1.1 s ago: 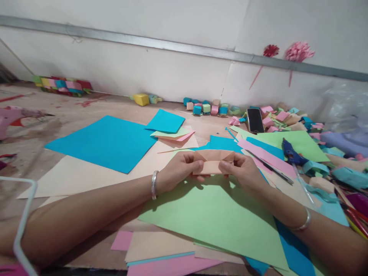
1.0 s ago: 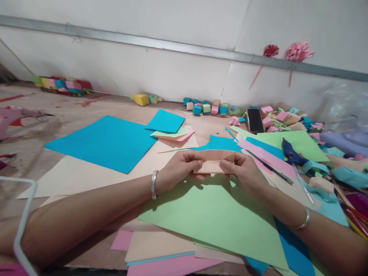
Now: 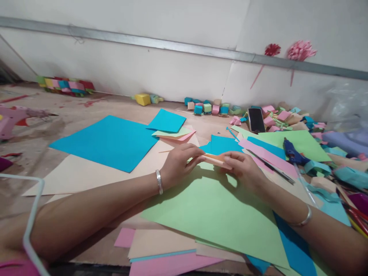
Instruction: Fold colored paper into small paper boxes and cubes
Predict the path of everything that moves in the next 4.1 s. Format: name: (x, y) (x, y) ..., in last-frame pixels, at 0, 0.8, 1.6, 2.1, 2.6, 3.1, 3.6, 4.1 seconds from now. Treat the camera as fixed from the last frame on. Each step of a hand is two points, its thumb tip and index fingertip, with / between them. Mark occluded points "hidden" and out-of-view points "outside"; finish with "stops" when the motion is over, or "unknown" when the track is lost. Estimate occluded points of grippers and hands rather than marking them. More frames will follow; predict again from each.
folded peach origami paper: (214, 161) (208, 160) (211, 173) (210, 174) (210, 181) (213, 188) (218, 177) (216, 176)
left hand: (205, 158)/(205, 156) (209, 161)/(204, 152) (205, 171)/(215, 168) (210, 175)/(218, 174) (214, 183)/(219, 184) (214, 187)/(219, 189) (215, 186)/(214, 177) (214, 180)/(216, 175)
right hand: (222, 160)/(218, 161) (219, 167)/(214, 165) (222, 177)/(218, 176) (219, 180)/(210, 173) (219, 184)/(211, 186) (218, 190)/(213, 180) (222, 178)/(216, 173) (221, 182)/(221, 176)

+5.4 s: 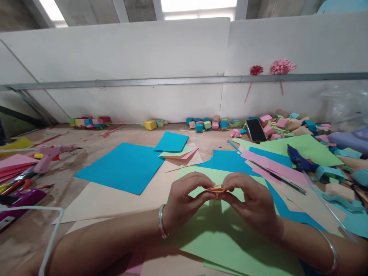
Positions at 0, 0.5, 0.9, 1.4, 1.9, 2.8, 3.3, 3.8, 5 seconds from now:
folded peach origami paper: (216, 190) (217, 192) (219, 192) (220, 194) (220, 200) (208, 171) (215, 180) (212, 186) (211, 183)
left hand: (217, 196)/(217, 189) (217, 197)/(219, 192) (217, 197)/(219, 194) (216, 197)/(220, 196) (221, 209)/(225, 208) (214, 187)/(212, 184) (216, 190)/(216, 183) (210, 180)/(212, 182) (211, 187)/(207, 181)
right hand: (223, 194)/(224, 192) (224, 194)/(223, 190) (223, 192)/(223, 184) (223, 195)/(223, 197) (224, 202)/(225, 207) (216, 202)/(219, 194) (221, 188)/(219, 189) stops

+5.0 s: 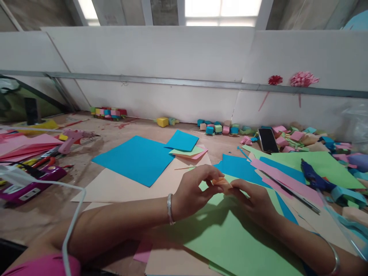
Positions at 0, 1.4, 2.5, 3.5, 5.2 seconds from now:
folded peach origami paper: (222, 185) (225, 190) (223, 200) (221, 193) (222, 193)
left hand: (224, 189)/(220, 182) (220, 184)/(215, 184) (224, 201)/(222, 199) (211, 189)/(211, 187) unknown
right hand: (232, 189)/(229, 191) (232, 190)/(232, 194) (234, 200)/(233, 207) (233, 189)/(233, 194) (247, 210)/(243, 216)

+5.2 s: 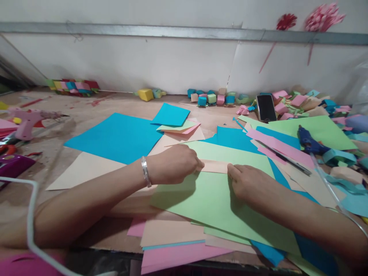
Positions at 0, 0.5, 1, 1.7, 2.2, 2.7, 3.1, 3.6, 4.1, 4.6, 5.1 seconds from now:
right hand: (240, 179)/(235, 186) (235, 180)/(233, 184) (246, 183)/(236, 183) (230, 168)/(228, 174) (230, 185)/(224, 183) (226, 181)/(219, 180) (227, 171)/(222, 172) (234, 170)/(224, 166) (232, 167)/(220, 156) (235, 156)/(227, 154) (240, 160)/(237, 163)

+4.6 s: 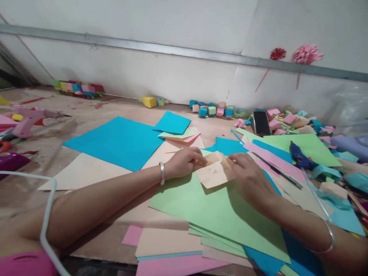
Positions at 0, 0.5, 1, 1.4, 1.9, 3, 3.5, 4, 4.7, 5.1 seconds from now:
left hand: (192, 162)/(207, 164) (196, 162)/(209, 162) (209, 172)/(220, 168) (188, 171)/(195, 178) (213, 189)/(204, 184) (206, 170)/(205, 165) (201, 174)/(202, 163) (192, 174)/(190, 177) (181, 183)/(197, 188) (169, 178)/(172, 184)
right hand: (234, 166)/(226, 163) (238, 170)/(235, 173) (238, 173)/(235, 177) (238, 173)/(235, 176) (237, 173)/(234, 176) (227, 170)/(225, 164) (226, 171)/(225, 165) (237, 169)/(231, 168) (242, 168)/(236, 173) (242, 168)/(237, 174)

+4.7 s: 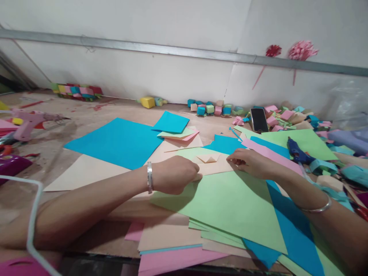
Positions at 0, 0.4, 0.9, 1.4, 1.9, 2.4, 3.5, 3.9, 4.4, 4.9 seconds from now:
folded peach origami paper: (210, 163) (208, 164) (213, 169) (236, 195) (220, 167) (215, 162) (210, 163) stops
left hand: (181, 180)/(196, 186) (168, 176)/(172, 182) (197, 159)/(203, 157) (199, 163)/(211, 163) (207, 180)/(202, 182) (208, 176)/(205, 172) (202, 169)/(192, 177) (201, 167)/(190, 177) (200, 167)/(187, 176) (199, 166)/(187, 175)
right hand: (240, 165)/(234, 169) (240, 165)/(236, 171) (234, 171)/(231, 170) (230, 164)/(232, 172) (240, 155)/(227, 156) (223, 170)/(220, 173) (223, 166)/(219, 161) (223, 163)/(221, 162) (226, 157)/(223, 161) (228, 159)/(224, 160)

